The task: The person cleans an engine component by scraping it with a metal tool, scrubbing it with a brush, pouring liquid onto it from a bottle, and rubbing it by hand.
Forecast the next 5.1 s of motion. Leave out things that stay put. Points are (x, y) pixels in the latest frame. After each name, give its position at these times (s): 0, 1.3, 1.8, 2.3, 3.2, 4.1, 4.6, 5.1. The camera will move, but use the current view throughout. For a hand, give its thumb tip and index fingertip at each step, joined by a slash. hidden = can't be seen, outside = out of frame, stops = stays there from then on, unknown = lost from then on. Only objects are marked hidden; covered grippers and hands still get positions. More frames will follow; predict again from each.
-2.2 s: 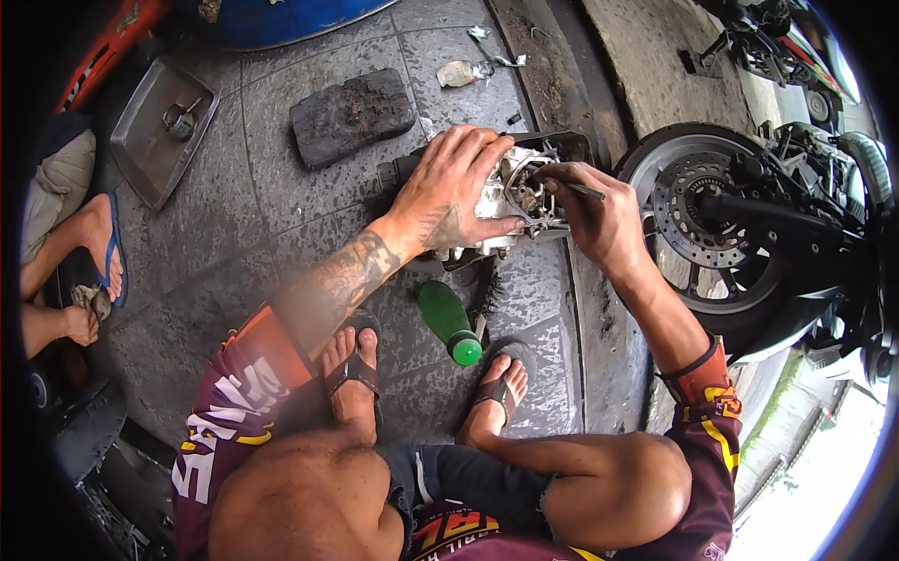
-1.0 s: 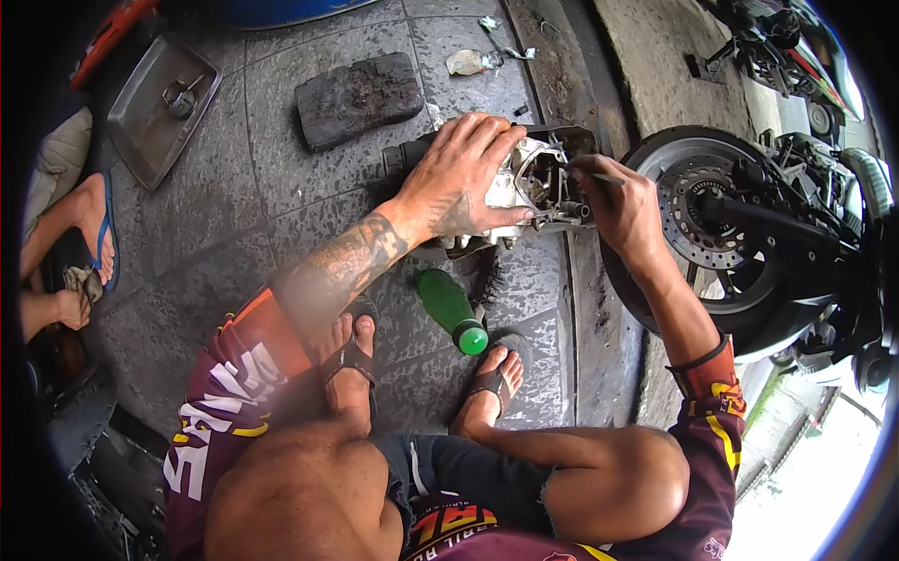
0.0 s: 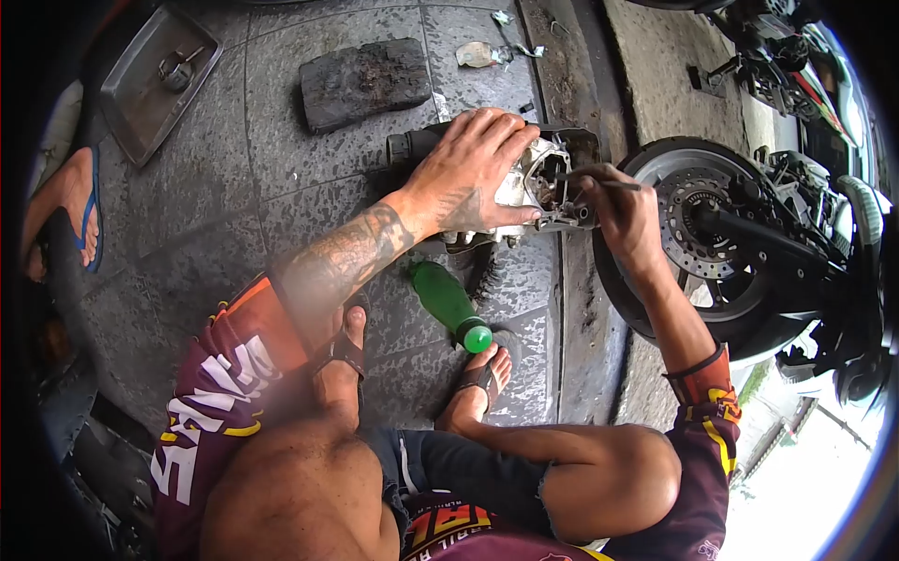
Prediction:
thin metal scraping tool: (610, 184) (598, 173) (600, 171) (592, 178) (600, 160) (575, 158) (598, 187) (525, 291)
left hand: (536, 216)/(531, 128) (531, 211)/(541, 126) (527, 211)/(541, 128) (529, 212)/(541, 128) (527, 207)/(541, 130) (531, 209)/(544, 132) (528, 204)/(547, 126) (524, 206)/(549, 133)
right hand: (586, 177)/(578, 172) (579, 177)/(577, 165) (577, 178)/(578, 168) (580, 178)/(578, 168) (577, 168)/(576, 161) (567, 171)/(570, 167) (584, 186)/(580, 174) (525, 308)/(528, 288)

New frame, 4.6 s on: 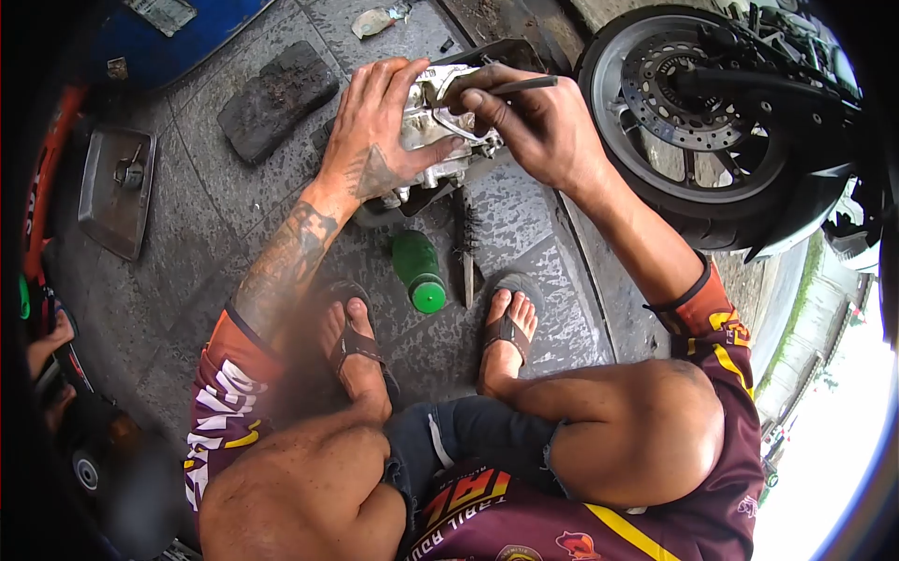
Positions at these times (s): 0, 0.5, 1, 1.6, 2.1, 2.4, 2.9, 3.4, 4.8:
thin metal scraping tool: (514, 87) (517, 227) (489, 241) stops
green plastic bottle: (417, 269) (417, 269) (413, 270) (508, 245) (638, 225) (684, 163) (675, 142) (665, 176) (704, 56)
left hand: (452, 139)/(428, 53) (450, 142)/(434, 59) (447, 134)/(435, 59) (531, 221)/(518, 160) (555, 127)/(548, 163) (509, 112)/(506, 121) (388, 199)/(362, 83) (419, 205)/(369, 84) (389, 90)/(386, 77)
right hand: (477, 92)/(474, 83) (519, 245)/(513, 223) (454, 310)/(448, 255) (521, 296)/(520, 221) (642, 265)/(660, 176) (667, 182)/(686, 113) (661, 152)/(676, 102) (660, 202)/(660, 117) (728, 62)/(692, 20)

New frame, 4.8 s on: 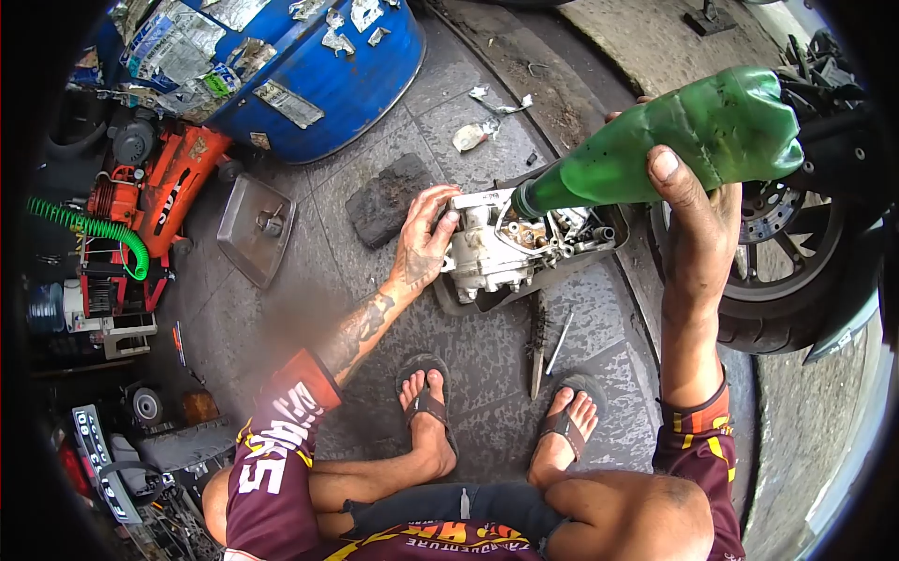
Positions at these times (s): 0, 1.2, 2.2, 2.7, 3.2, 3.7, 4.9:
green plastic bottle: (663, 146) (711, 143) (705, 180) (704, 235) (642, 329) (567, 360) (608, 299)
silver engine cylinder head: (496, 244) (512, 240) (523, 241) (523, 239) (520, 241) (520, 241) (501, 243)
left hand: (458, 210)/(461, 197) (491, 210)/(495, 181) (491, 208)/(516, 187) (499, 201)/(501, 194) (498, 206)/(515, 175) (571, 342)/(558, 322) (543, 200)/(550, 195)
right hand: (654, 150)/(649, 110) (704, 136)/(700, 114) (682, 180)/(679, 158) (680, 246)/(703, 196) (606, 359)/(653, 315) (561, 397)/(550, 401) (589, 323)/(617, 278)

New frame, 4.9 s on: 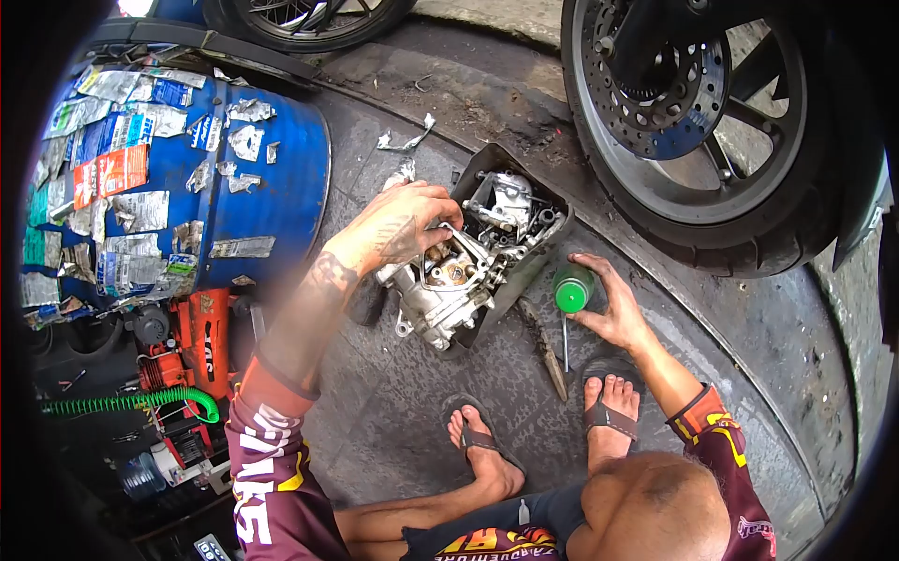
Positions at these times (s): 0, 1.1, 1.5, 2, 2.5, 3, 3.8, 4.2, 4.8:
left hand: (448, 235)/(454, 223) (434, 192)/(427, 191) (380, 156)/(382, 142) (379, 188)/(382, 172) (376, 409)/(374, 402) (382, 365)/(365, 347) (397, 256)/(396, 237) (407, 247)/(412, 238) (406, 249)/(414, 230)
right hand: (571, 316)/(578, 258) (607, 293)/(620, 248) (642, 288)/(652, 257) (646, 321)/(646, 315) (567, 359)/(568, 354) (553, 432)/(542, 425) (487, 442)/(487, 426) (509, 457)/(517, 443) (439, 428)/(440, 412)

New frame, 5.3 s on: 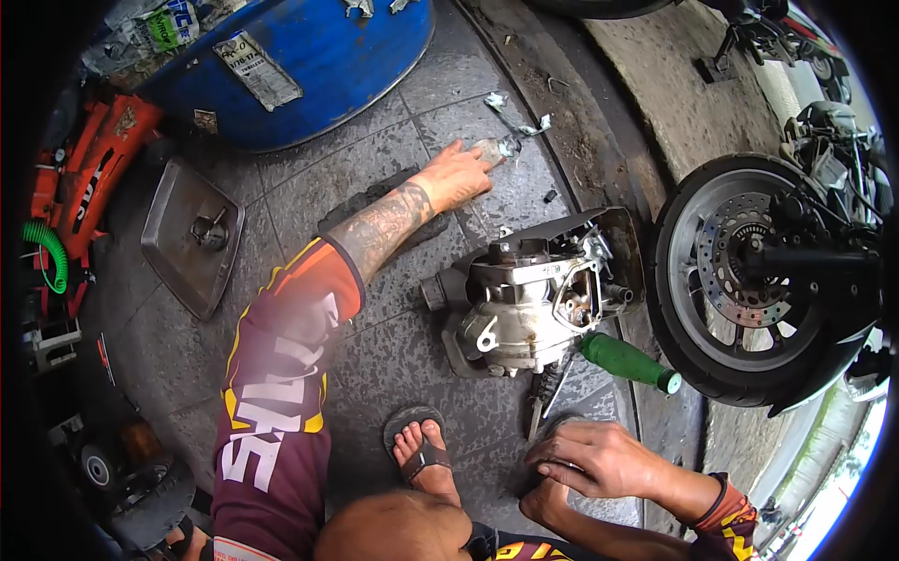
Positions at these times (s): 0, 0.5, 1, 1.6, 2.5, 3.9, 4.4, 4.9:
silver engine cylinder head: (534, 309) (534, 309) (534, 309) (543, 310) (548, 310) (550, 304) (547, 340) (541, 338)
flat dark metal blade: hidden (486, 217) (594, 253) (585, 260) (589, 265) (622, 223) hidden hidden
left hand: (474, 194)/(479, 194) (477, 202)/(484, 195) (585, 254)/(579, 238) (559, 293)/(543, 241) (558, 294)/(540, 257) (560, 291)/(540, 253) (512, 385)/(487, 360) (502, 401)/(484, 377)
right hand: (545, 472)/(546, 459) (530, 470)/(532, 457) (632, 275)/(639, 234) (642, 294)/(608, 254) (640, 288)/(612, 262) (644, 246)/(641, 224) (584, 218)/(597, 211) (584, 223)/(591, 214)

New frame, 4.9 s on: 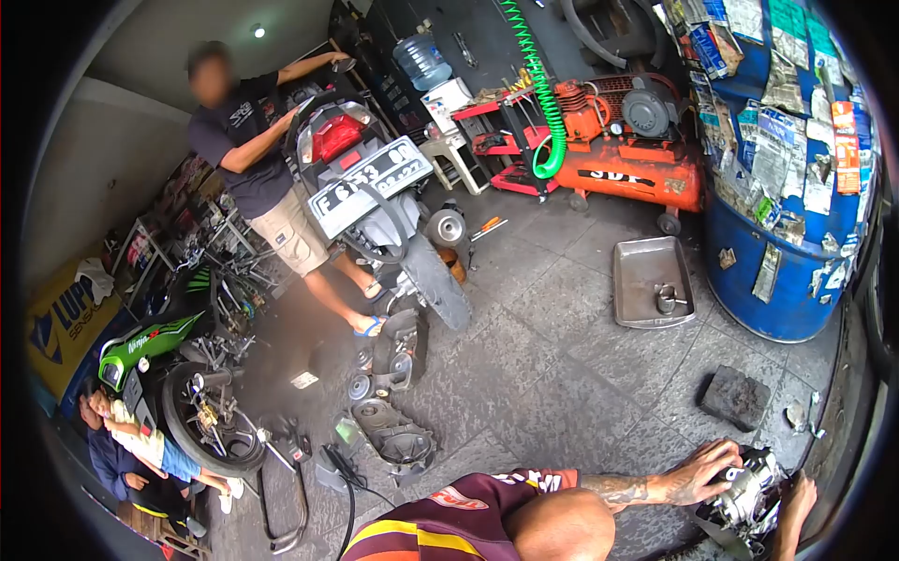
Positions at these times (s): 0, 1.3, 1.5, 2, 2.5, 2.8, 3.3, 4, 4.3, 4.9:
left hand: (724, 488)/(737, 466) (719, 497)/(733, 479) (721, 499)/(733, 480) (723, 499)/(735, 482) (736, 503)/(760, 471) (737, 509)/(764, 467) stops
right hand: (791, 485)/(798, 483) (790, 488)/(798, 480) (783, 494)/(789, 483) (792, 488)/(798, 482) (797, 502)/(801, 494) (800, 499)/(800, 499) (789, 499)/(788, 501) (795, 500)/(794, 505) (792, 498)/(792, 502) (795, 507)/(794, 513)

